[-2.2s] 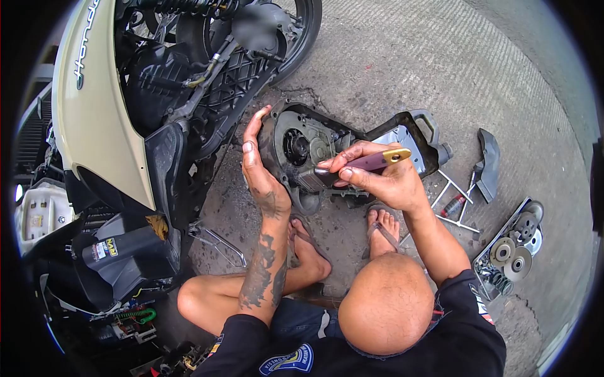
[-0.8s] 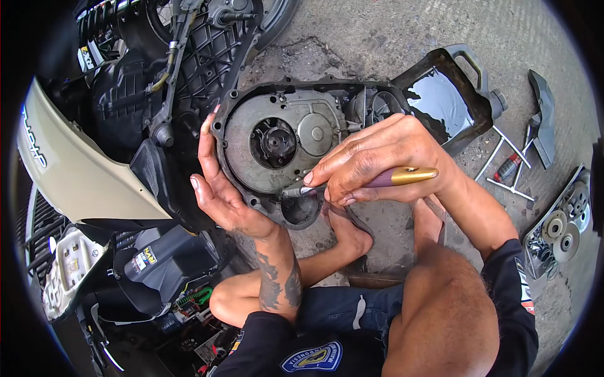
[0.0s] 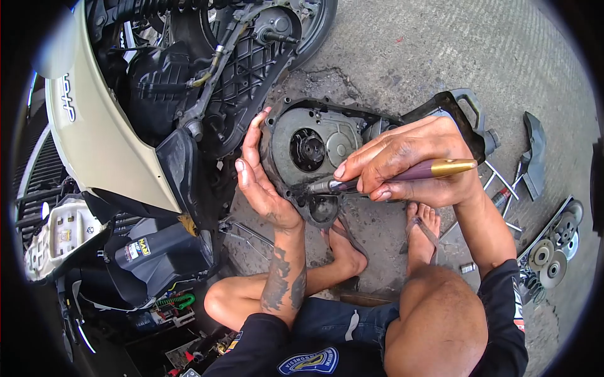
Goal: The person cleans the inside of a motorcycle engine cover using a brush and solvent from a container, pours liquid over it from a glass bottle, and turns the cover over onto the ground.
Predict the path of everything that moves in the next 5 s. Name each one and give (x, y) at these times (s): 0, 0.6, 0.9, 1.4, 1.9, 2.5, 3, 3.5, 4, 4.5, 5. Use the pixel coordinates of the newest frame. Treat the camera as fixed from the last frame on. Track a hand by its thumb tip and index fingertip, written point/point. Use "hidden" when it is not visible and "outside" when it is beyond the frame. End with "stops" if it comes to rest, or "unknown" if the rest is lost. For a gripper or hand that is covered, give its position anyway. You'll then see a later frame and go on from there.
grey metal engine cover: (326, 154) (320, 149) (323, 150) (334, 153) (339, 150) (342, 152) (339, 155) (342, 156) (341, 157) (336, 153) (335, 152)
purple-handled paintbrush: (387, 177) (367, 188) (389, 166) (395, 135) (370, 102) (391, 181) (415, 152) (441, 150) (395, 191) (395, 199) (441, 152)
left hand: (233, 161)/(262, 113) (235, 159)/(263, 112) (236, 159)/(262, 113) (239, 159)/(262, 113) (234, 154)/(263, 107) (236, 158)/(266, 112) (232, 158)/(261, 112) (240, 158)/(267, 109) (241, 167)/(263, 117) (244, 176)/(266, 123) (244, 175)/(265, 122)
right hand: (365, 192)/(359, 177) (367, 203)/(345, 199) (387, 188)/(372, 182) (396, 140)/(391, 130) (359, 111)/(355, 97) (381, 186)/(378, 176) (410, 154)/(408, 149) (429, 149)/(428, 146) (390, 200)/(383, 190) (393, 206)/(385, 204) (431, 159)/(431, 155)

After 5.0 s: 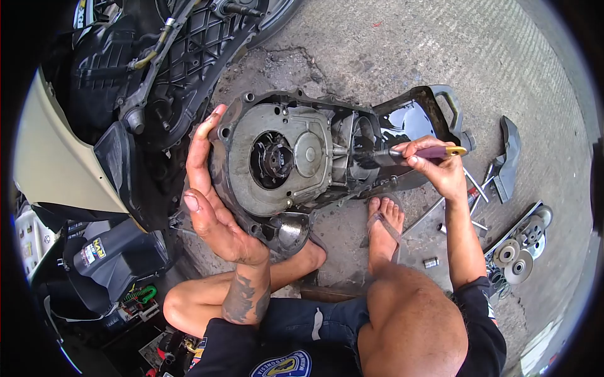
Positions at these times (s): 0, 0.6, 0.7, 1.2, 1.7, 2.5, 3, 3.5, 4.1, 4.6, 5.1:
purple-handled paintbrush: (417, 155) (381, 133) (381, 137) (397, 124) (400, 130) (390, 133) (390, 158) (398, 167) (396, 170) (383, 170) (404, 150)
left hand: (181, 195)/(208, 117) (219, 174)/(208, 106) (225, 165)/(208, 102) (219, 161)/(213, 101) (217, 161)/(212, 102) (215, 165)/(212, 104) (217, 170)/(211, 108) (209, 166)/(211, 105) (209, 163)/(211, 103) (216, 159)/(210, 101) (203, 159)/(205, 108)
right hand: (406, 161)/(406, 156) (373, 142)/(366, 131) (375, 143)/(368, 132) (387, 132)/(385, 124) (392, 134)/(388, 127) (383, 133)/(380, 125) (382, 162)/(380, 156) (391, 170)/(394, 166) (390, 172)/(388, 165) (366, 174)/(366, 169) (402, 152)/(402, 148)

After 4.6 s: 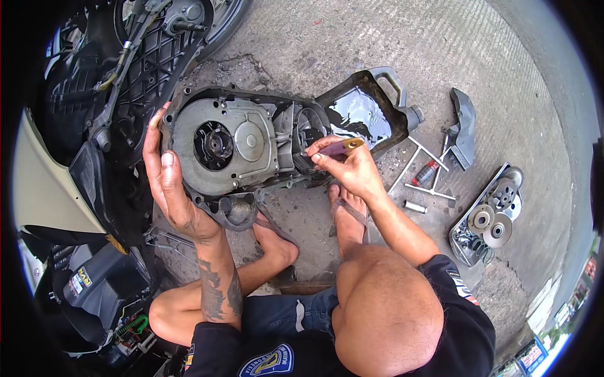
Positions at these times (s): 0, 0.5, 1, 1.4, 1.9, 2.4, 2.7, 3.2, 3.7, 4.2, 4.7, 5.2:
purple-handled paintbrush: (328, 153) (350, 133) (339, 111) (336, 103) (327, 121) (324, 125) (329, 119) (322, 131) (318, 120) (311, 121) (321, 124) (326, 130)
left hand: (167, 153)/(161, 109) (158, 156)/(158, 116) (155, 161)/(157, 118) (160, 161)/(160, 118) (168, 160)/(161, 113) (163, 161)/(161, 116) (161, 162)/(160, 116) (158, 166)/(158, 121) (153, 166)/(155, 122) (151, 164)/(153, 121) (148, 164)/(152, 122) unknown
right hand: (312, 159)/(312, 155) (349, 136)/(348, 131) (324, 110)/(322, 108) (325, 103)/(324, 99) (319, 125)/(317, 119) (320, 126)/(320, 121) (327, 121)/(328, 117) (315, 133)/(317, 130) (307, 122)/(306, 119) (303, 127)/(300, 120) (303, 133)/(303, 133) (314, 133)/(314, 140)

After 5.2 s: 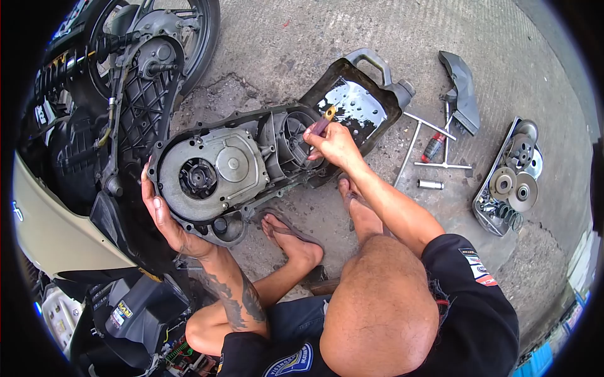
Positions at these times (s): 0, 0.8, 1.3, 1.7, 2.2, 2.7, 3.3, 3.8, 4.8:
grey metal engine cover: (233, 166) (233, 168) (231, 168) (230, 168) (235, 168) (281, 162) (337, 167) (326, 173) (308, 159)
purple-handled paintbrush: (318, 128) (343, 170) (306, 160) (321, 147) (348, 119) (345, 144) stops
green bottle: hidden hidden hidden hidden hidden (469, 267) (469, 267) (472, 256) (517, 179)
right hand: (305, 134)/(309, 141) (331, 178)/(329, 172) (297, 170)/(290, 163) (310, 163)/(305, 158) (349, 124)/(338, 115) (452, 208)/(457, 191) (438, 279)/(455, 274) (456, 247)/(474, 245) (517, 164)/(536, 145)

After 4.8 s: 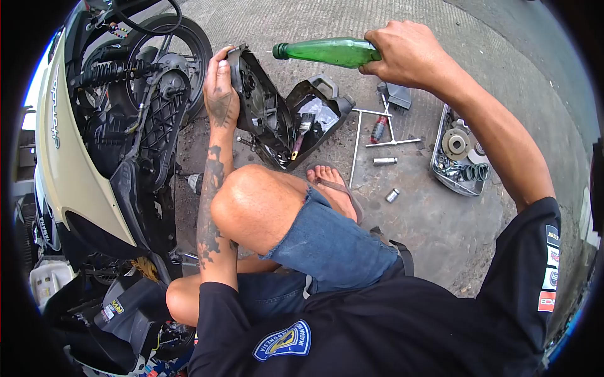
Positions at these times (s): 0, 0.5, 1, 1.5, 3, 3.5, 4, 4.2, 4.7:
grey metal engine cover: (260, 106) (270, 103) (264, 105) (266, 105) (267, 104) (267, 104) (269, 102) (274, 101) (277, 101)
green bottle: (332, 53) (340, 55) (345, 72) (353, 64) (356, 84) (358, 87) (357, 78) (361, 68) (369, 59)
left hand: (221, 61)/(233, 47) (236, 53)/(244, 40) (248, 61)/(237, 47) (249, 59)/(237, 47) (249, 58)/(238, 45) (248, 59)/(238, 46) (257, 59)/(243, 45) (267, 57)/(248, 43) (269, 57)/(249, 43)
right hand: (370, 65)/(382, 51) (379, 71)/(390, 54) (390, 79)/(390, 59) (396, 70)/(395, 52) (402, 81)/(397, 64) (398, 83)/(397, 68) (396, 75)/(391, 61) (400, 67)/(396, 55) (410, 62)/(415, 55)

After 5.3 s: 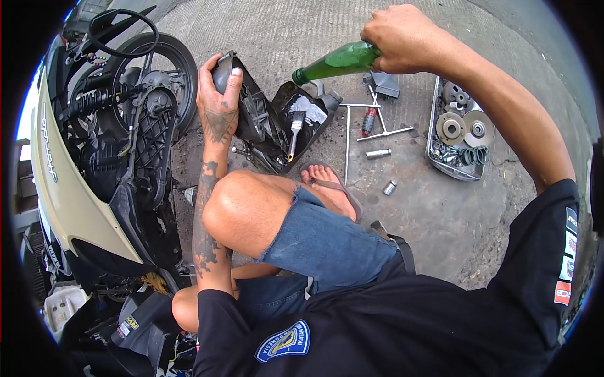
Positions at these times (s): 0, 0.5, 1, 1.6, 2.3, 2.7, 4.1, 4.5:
grey metal engine cover: (253, 111) (252, 110) (253, 109) (253, 114) (252, 115) (242, 121) (250, 120) (249, 120)
green bottle: (340, 62) (347, 74) (345, 62) (352, 81) (351, 89) (350, 102) (346, 108) (328, 104)
left hand: (239, 69)/(221, 56) (238, 71)/(219, 58) (237, 71)/(219, 58) (228, 76)/(215, 61) (222, 82)/(211, 66) (206, 101)/(196, 79) (225, 110)/(211, 83) (223, 111)/(209, 84)
right hand: (387, 58)/(392, 50) (390, 65)/(389, 57) (389, 60)/(386, 45) (391, 76)/(388, 68) (386, 84)/(385, 74) (385, 93)/(384, 84) (378, 95)/(377, 86) (363, 91)/(360, 80)

